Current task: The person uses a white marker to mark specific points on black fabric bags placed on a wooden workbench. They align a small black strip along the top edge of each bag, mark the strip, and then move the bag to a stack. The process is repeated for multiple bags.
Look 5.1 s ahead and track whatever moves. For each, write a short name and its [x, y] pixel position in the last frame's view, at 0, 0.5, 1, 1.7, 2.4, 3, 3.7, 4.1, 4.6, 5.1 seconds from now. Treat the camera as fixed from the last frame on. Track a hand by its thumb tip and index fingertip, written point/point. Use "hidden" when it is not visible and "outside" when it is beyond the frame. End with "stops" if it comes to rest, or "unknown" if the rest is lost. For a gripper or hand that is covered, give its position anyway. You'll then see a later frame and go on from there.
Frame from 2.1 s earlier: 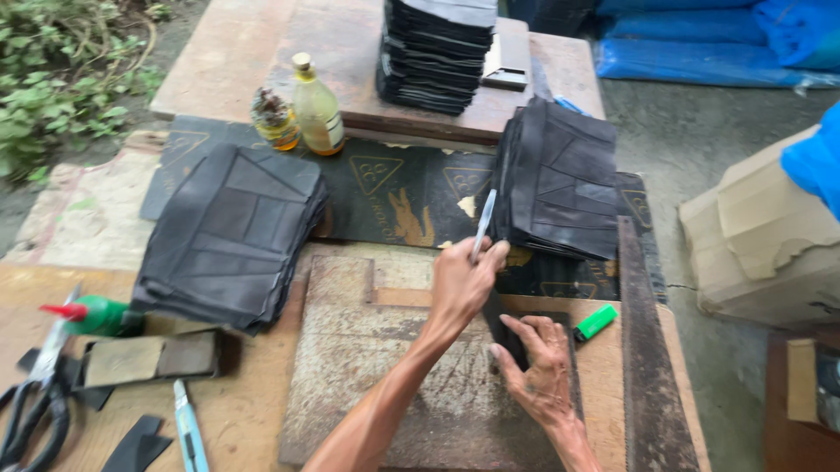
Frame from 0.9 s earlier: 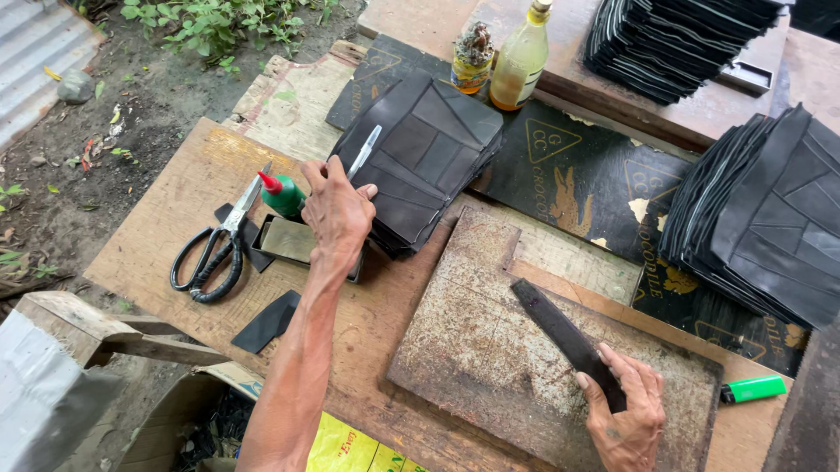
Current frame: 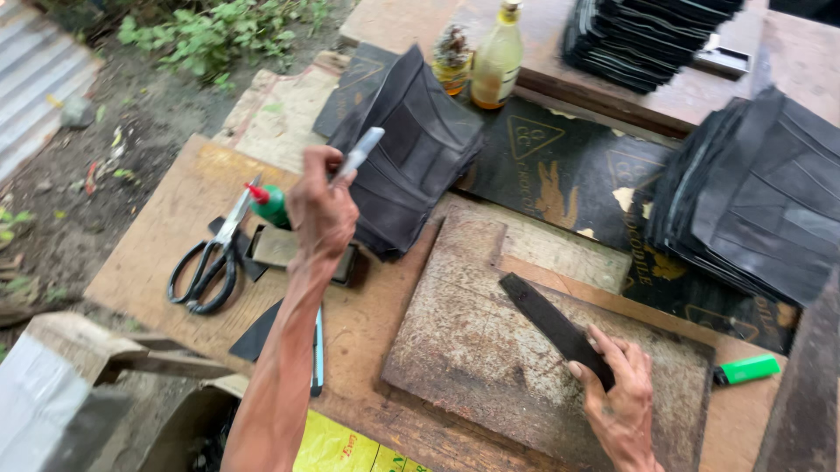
white marker pen: [357, 156] [470, 231] [505, 255] [501, 266] [509, 302] [473, 245] [507, 266] [509, 277] stops
black template strip: [556, 329] [717, 367] [608, 352] [577, 368] [556, 351] [542, 286] [557, 314] stops
black patchwork bag panel: [407, 153] [566, 341] [566, 335] [555, 335] [549, 350] stops
left hand: [352, 163]/[336, 148] [500, 265]/[497, 254] [506, 284]/[496, 282] [489, 282]/[486, 282] [495, 312]/[502, 315] [486, 274]/[484, 279] [503, 284]/[503, 285] [508, 291]/[507, 288] stops
right hand: [569, 363]/[590, 326] [713, 400]/[720, 391] [638, 378]/[642, 357] [609, 392]/[609, 368] [613, 364]/[609, 346] [637, 344]/[639, 319] [632, 342]/[630, 326] [625, 343]/[627, 329] [626, 345]/[628, 330] [625, 347]/[627, 336]

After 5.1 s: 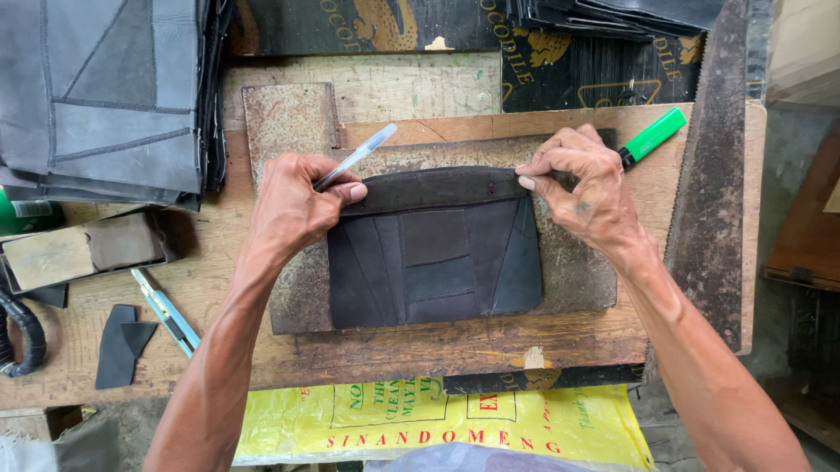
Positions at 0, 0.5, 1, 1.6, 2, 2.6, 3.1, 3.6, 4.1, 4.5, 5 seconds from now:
left hand: [360, 188]/[358, 180] [339, 198]/[342, 178] [339, 205]/[339, 187] [329, 199]/[335, 187] [326, 198]/[338, 192] [314, 192]/[338, 189] [326, 190]/[347, 181] [326, 191]/[346, 180] [324, 190]/[346, 181] [325, 189]/[346, 183] [315, 188]/[340, 185]

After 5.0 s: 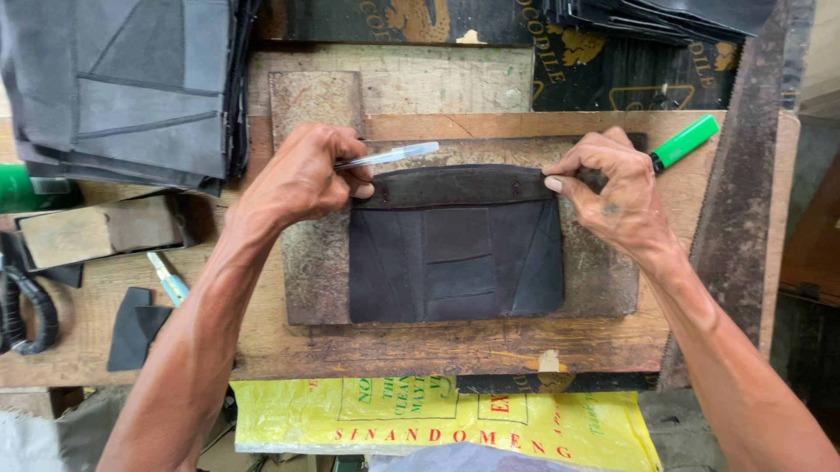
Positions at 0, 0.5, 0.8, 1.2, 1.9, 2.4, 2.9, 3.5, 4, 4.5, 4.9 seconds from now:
white marker pen: [387, 156] [388, 161] [390, 164] [391, 166] [392, 169] [389, 169] [395, 166] [397, 175] [402, 169] [518, 69] [581, 137]
left hand: [341, 176]/[367, 174] [348, 188]/[359, 181] [348, 191]/[358, 185] [348, 192]/[356, 185] [339, 183]/[357, 190] [345, 180]/[363, 183] [352, 185]/[367, 182] [348, 190]/[367, 194] [352, 191]/[365, 187] [507, 120]/[497, 127] [578, 173]/[563, 167]
right hand: [552, 185]/[552, 174] [550, 188]/[547, 176] [550, 190]/[548, 178] [548, 192]/[546, 180] [548, 192]/[545, 180] [548, 192]/[547, 183] [553, 213]/[530, 193] [512, 240]/[459, 193] [484, 248]/[434, 197] [468, 251]/[430, 209] [457, 244]/[450, 195]

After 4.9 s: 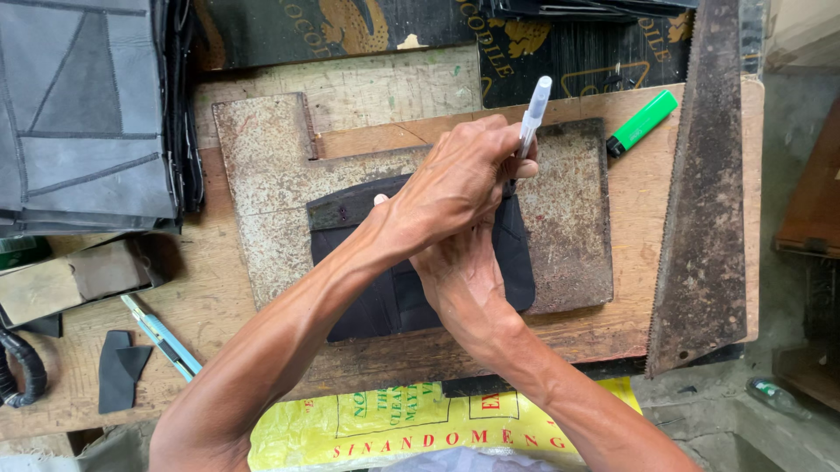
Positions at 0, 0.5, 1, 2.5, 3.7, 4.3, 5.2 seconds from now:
white marker pen: [530, 125] [541, 139] [543, 135] [344, 179] [259, 199] [541, 153] [240, 230]
black template strip: [400, 195] [399, 188] [398, 187] [418, 198] [404, 205] [389, 200] [402, 203]
left hand: [532, 164]/[516, 158] [516, 172]/[525, 156] [524, 168]/[525, 152] [365, 189]/[368, 181] [276, 222]/[284, 203] [491, 161]/[485, 162] [272, 224]/[272, 216]
right hand: [424, 244]/[410, 195] [422, 245]/[409, 201] [421, 245]/[409, 201] [418, 254]/[372, 205] [414, 255]/[351, 214] [410, 251]/[368, 209] [412, 253]/[351, 214]

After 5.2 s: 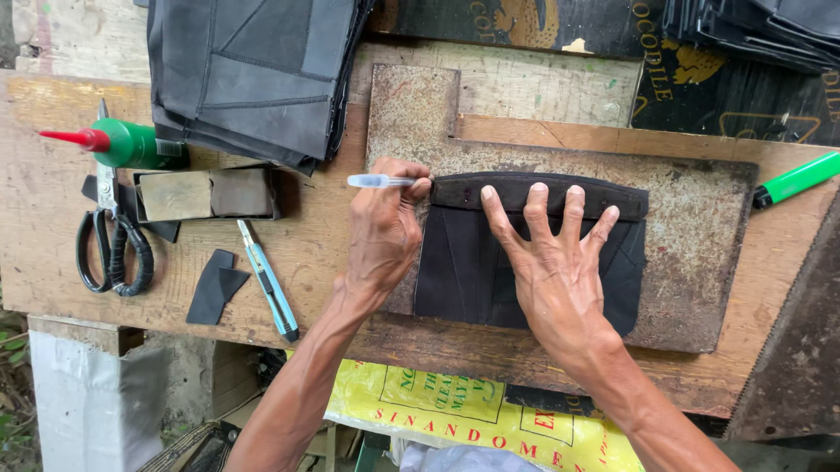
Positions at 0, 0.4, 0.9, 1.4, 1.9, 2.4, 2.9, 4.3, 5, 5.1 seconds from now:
white marker pen: [388, 181] [406, 174] [397, 180] [392, 168] [485, 156] [419, 160] [428, 166] [648, 182] [562, 151] [459, 155]
black template strip: [538, 195] [537, 197] [537, 195] [536, 197] [536, 198] [543, 198] [541, 197] [525, 197] [554, 213] [529, 244]
left hand: [416, 183]/[422, 175] [415, 195]/[426, 182] [422, 185]/[428, 177] [419, 183]/[424, 181] [457, 172]/[453, 173] [451, 183]/[453, 181] [457, 186]/[456, 183] [629, 209]/[637, 188] [588, 185]/[603, 181] [518, 179]/[528, 177]
right hand: [528, 247]/[487, 193] [530, 249]/[485, 194] [530, 247]/[487, 192] [529, 250]/[485, 194] [531, 252]/[486, 197] [533, 250]/[487, 194] [533, 251]/[485, 193] [513, 249]/[511, 199] [542, 271]/[513, 221] [547, 306]/[499, 250]

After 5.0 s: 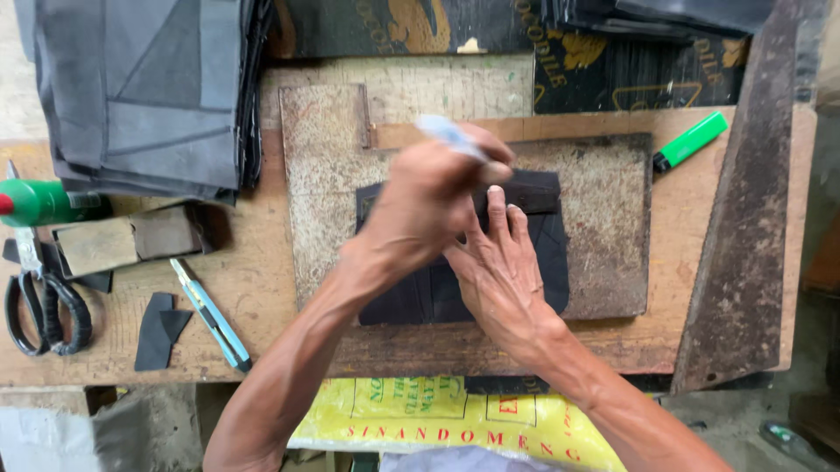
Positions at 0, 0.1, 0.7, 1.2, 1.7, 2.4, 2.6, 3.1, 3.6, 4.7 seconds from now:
white marker pen: [457, 142] [354, 163] [299, 193] [305, 193] [379, 206] [319, 183] [393, 205] [467, 145] [478, 152] [544, 193]
black template strip: [475, 201] [455, 235] [472, 275] stops
left hand: [488, 170]/[500, 164] [417, 176]/[426, 172] [346, 196]/[352, 195] [351, 194]/[356, 193] [369, 210]/[376, 201] [361, 192]/[364, 192] [386, 202]/[385, 197] [497, 169]/[499, 169] [492, 179]/[501, 170] [509, 185]/[531, 171]
right hand: [475, 258]/[437, 215] [485, 292]/[427, 246] [486, 307]/[435, 273] [483, 308]/[432, 274] [487, 311]/[434, 276] [485, 305]/[436, 275] [485, 303]/[437, 273] [483, 306]/[436, 275] stops

